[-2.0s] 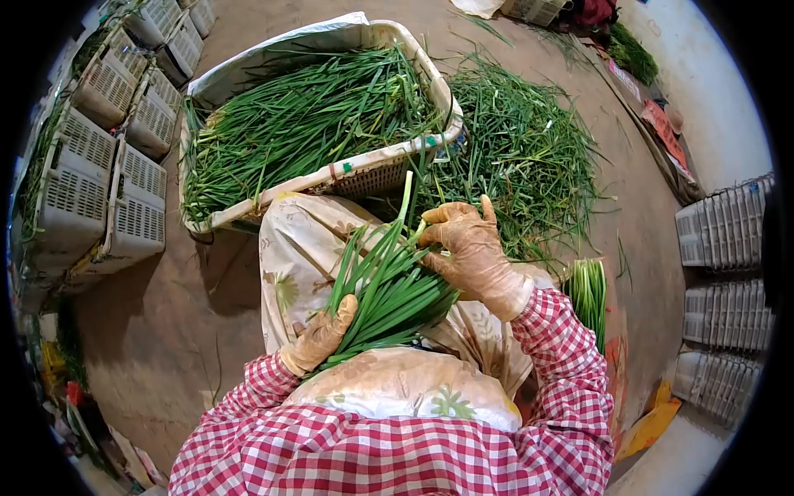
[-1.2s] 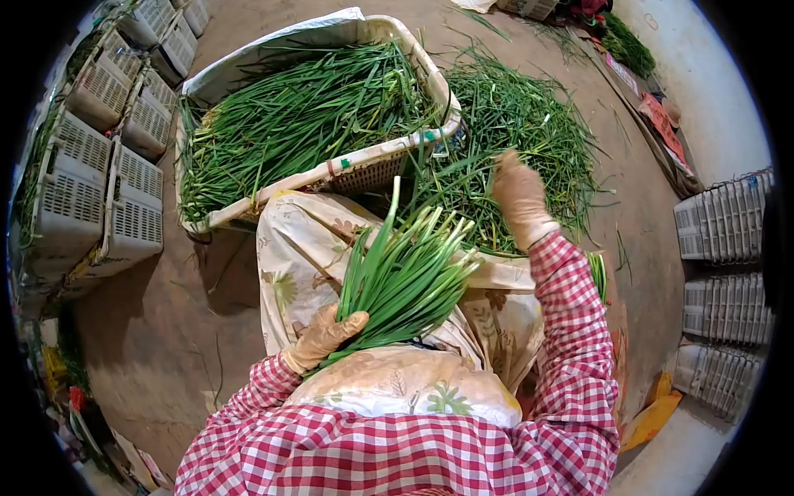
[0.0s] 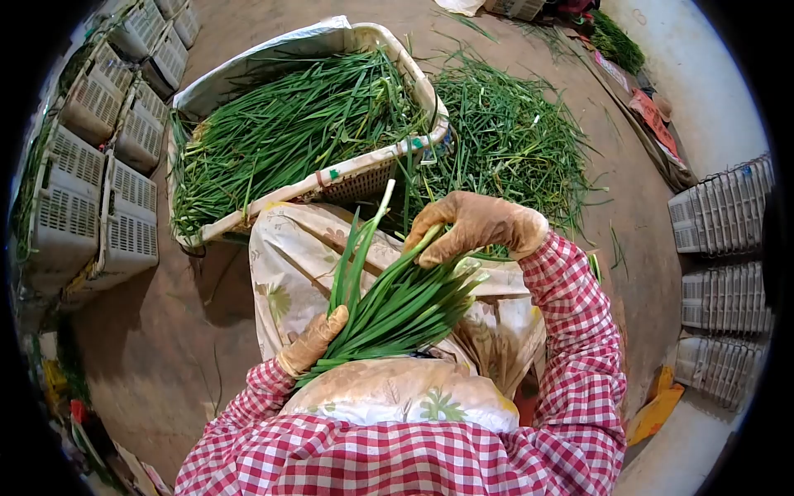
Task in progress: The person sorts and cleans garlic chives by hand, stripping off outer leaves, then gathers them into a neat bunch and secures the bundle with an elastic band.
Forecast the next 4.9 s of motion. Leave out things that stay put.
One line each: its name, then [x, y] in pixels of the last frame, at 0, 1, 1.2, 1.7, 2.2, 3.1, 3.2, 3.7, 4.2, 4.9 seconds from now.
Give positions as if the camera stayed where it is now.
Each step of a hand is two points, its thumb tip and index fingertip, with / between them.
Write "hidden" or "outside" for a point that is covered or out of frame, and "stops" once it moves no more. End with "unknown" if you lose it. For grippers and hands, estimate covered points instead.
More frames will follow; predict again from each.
bunch of garlic chives: [395, 304] [337, 291] [338, 278] [355, 290] [371, 300] [415, 326] [421, 335] [365, 303] [369, 294] [368, 307]
right hand: [426, 266]/[416, 251] [358, 241]/[353, 197] [365, 240]/[363, 185] [375, 236]/[376, 222] [380, 249]/[388, 255] [418, 195]/[406, 182] [367, 307]/[352, 265] [513, 118]/[519, 121] [442, 215]/[437, 208] [388, 257]/[386, 253]

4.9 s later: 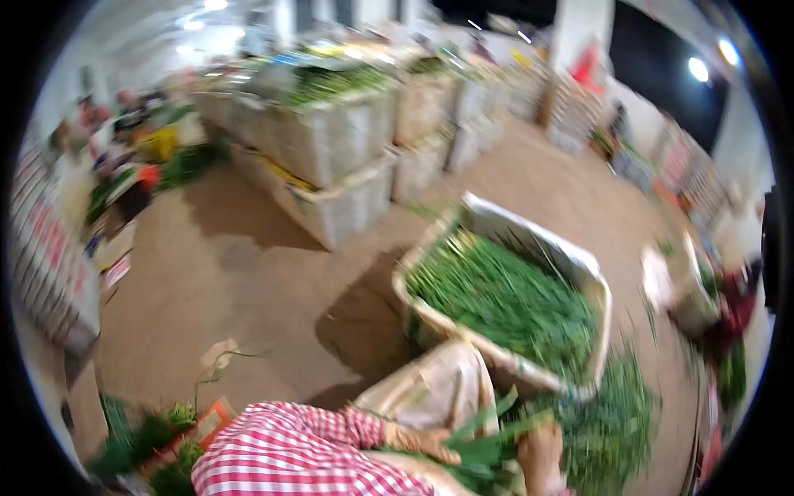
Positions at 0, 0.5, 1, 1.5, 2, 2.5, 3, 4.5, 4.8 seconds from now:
bunch of garlic chives: [484, 451] [480, 448] [482, 448] [487, 450] [483, 449] [490, 455] [488, 442] [515, 445] [512, 448]
left hand: [457, 464]/[460, 454] [436, 442]/[449, 433] [447, 438]/[451, 434] [457, 439]/[461, 440] [454, 440]/[458, 440] [453, 446]/[456, 441] [453, 428]/[462, 433] [477, 468]/[498, 450] [475, 473]/[493, 450]
right hand: [520, 437]/[523, 435] [594, 444]/[604, 438] [607, 442]/[597, 446] [525, 446]/[535, 445] [581, 459]/[578, 440] [537, 437]/[537, 436] outside/[493, 493] [549, 454]/[563, 442] [562, 463]/[554, 463]

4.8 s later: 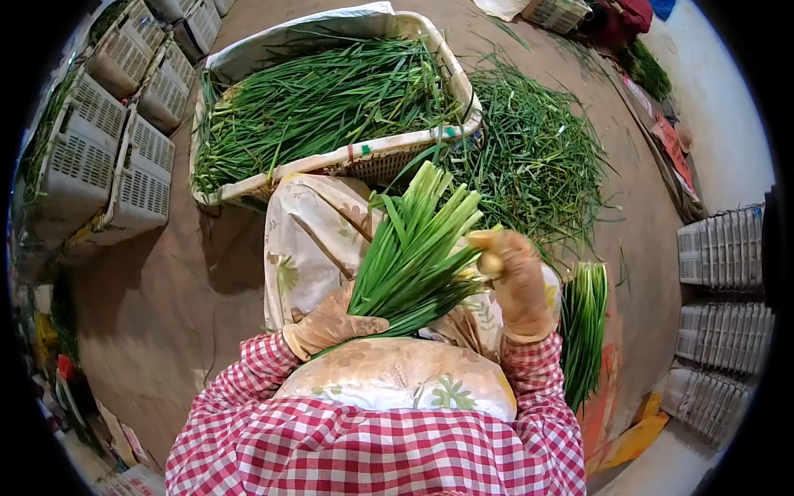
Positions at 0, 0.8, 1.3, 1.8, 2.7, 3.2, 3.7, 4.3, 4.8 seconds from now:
bunch of garlic chives: [409, 260] [423, 275] [372, 254] [405, 255] [409, 247] [419, 243] [455, 242] [523, 189] [589, 244]
single garlic chive stalk: hidden [383, 132] [593, 109] [370, 287] [712, 348] [594, 369] hidden hidden hidden
left hand: [392, 325]/[397, 273] [396, 327]/[409, 276] [337, 276]/[361, 265] [387, 295]/[391, 268] [366, 267]/[375, 253] [387, 266]/[391, 252] [424, 272]/[433, 250] [498, 272]/[498, 208] [487, 220]/[490, 213]
right hand: [495, 237]/[484, 241] [437, 169]/[431, 187] [575, 185]/[569, 172] [455, 323]/[455, 296] [742, 326]/[745, 330] [638, 319]/[639, 326] [545, 297]/[541, 284] [532, 200]/[495, 186] [603, 253]/[571, 241]

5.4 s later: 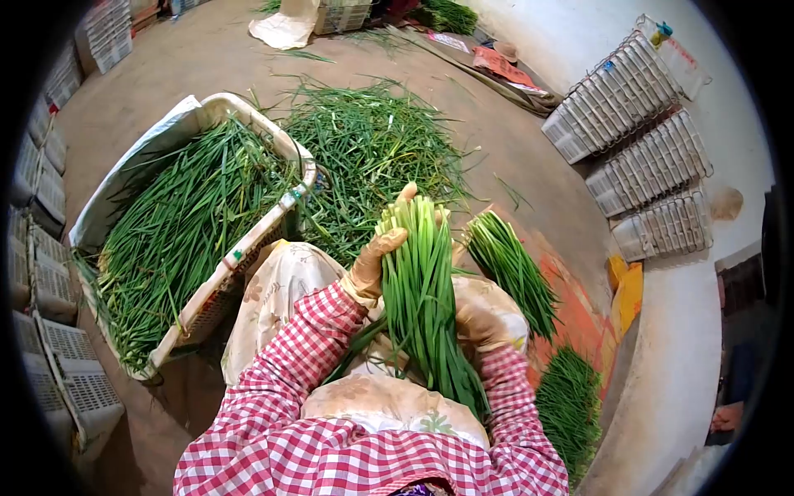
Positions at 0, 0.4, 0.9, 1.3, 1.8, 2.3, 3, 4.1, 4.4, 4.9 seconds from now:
bunch of garlic chives: [424, 291] [446, 302] [446, 273] [445, 241] [443, 185] [458, 275] [551, 203] [611, 281] [570, 287] [569, 280]
single garlic chive stalk: hidden hidden hidden hidden hidden [476, 276] [476, 276] [476, 276] [477, 273] [526, 229]
few loose garlic chives: [360, 343] [360, 343] [360, 343] [360, 343] [473, 282] [488, 275] hidden hidden hidden hidden
left hand: [400, 227]/[416, 186] [485, 248]/[492, 214] unknown
right hand: [455, 293]/[433, 292] [470, 271]/[446, 273] unknown

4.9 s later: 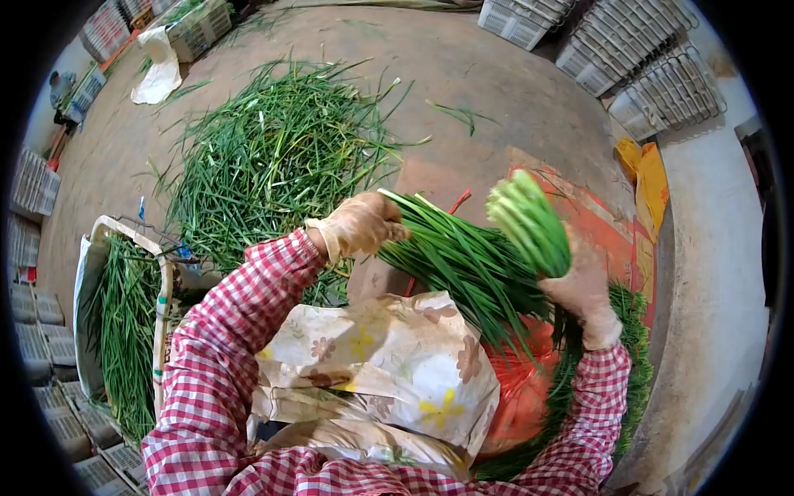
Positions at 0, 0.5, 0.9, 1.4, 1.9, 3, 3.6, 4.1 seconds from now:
bunch of garlic chives: [546, 254] [439, 250] [450, 249] [439, 261] stops
red tie band: [459, 202] [459, 202] [459, 202] [459, 202] [459, 202] [454, 214] [427, 185] [407, 299]
left hand: [406, 236]/[395, 234] [369, 215]/[373, 216] [435, 223]/[445, 207] [447, 236]/[447, 222] [444, 246]/[443, 235] [451, 229]/[438, 217] [433, 241]/[438, 227] [393, 312]/[403, 300]
right hand: [546, 275]/[563, 219] [415, 270]/[442, 213] [418, 268]/[441, 221] [433, 202]/[441, 199] [401, 202]/[403, 199] [458, 194]/[469, 205] [428, 184]/[426, 185] [421, 192]/[424, 192]

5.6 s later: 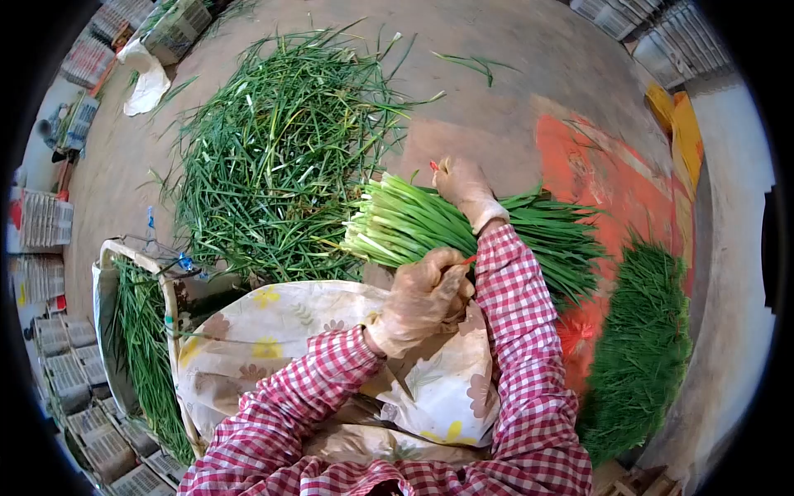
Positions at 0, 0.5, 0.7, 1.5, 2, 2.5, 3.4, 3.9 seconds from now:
red tie band: [466, 262] [447, 222] [435, 238] [410, 252] [447, 253] [436, 259] [439, 265] [444, 270]
small handful of garlic chives: hidden hidden hidden [455, 234] [676, 386] [566, 414] hidden hidden
left hand: [460, 268]/[467, 267] [446, 225]/[448, 231] [439, 238]/[444, 244] [430, 247]/[431, 253] [428, 232]/[432, 239] [431, 251]/[430, 253] [436, 271]/[441, 271] [444, 270]/[452, 268]
right hand: [437, 171]/[439, 172] [432, 175]/[434, 174] [437, 159]/[436, 145] [412, 186]/[417, 168] [711, 356]/[711, 337] [536, 373]/[546, 374] [461, 211]/[463, 208] [455, 250]/[449, 235]

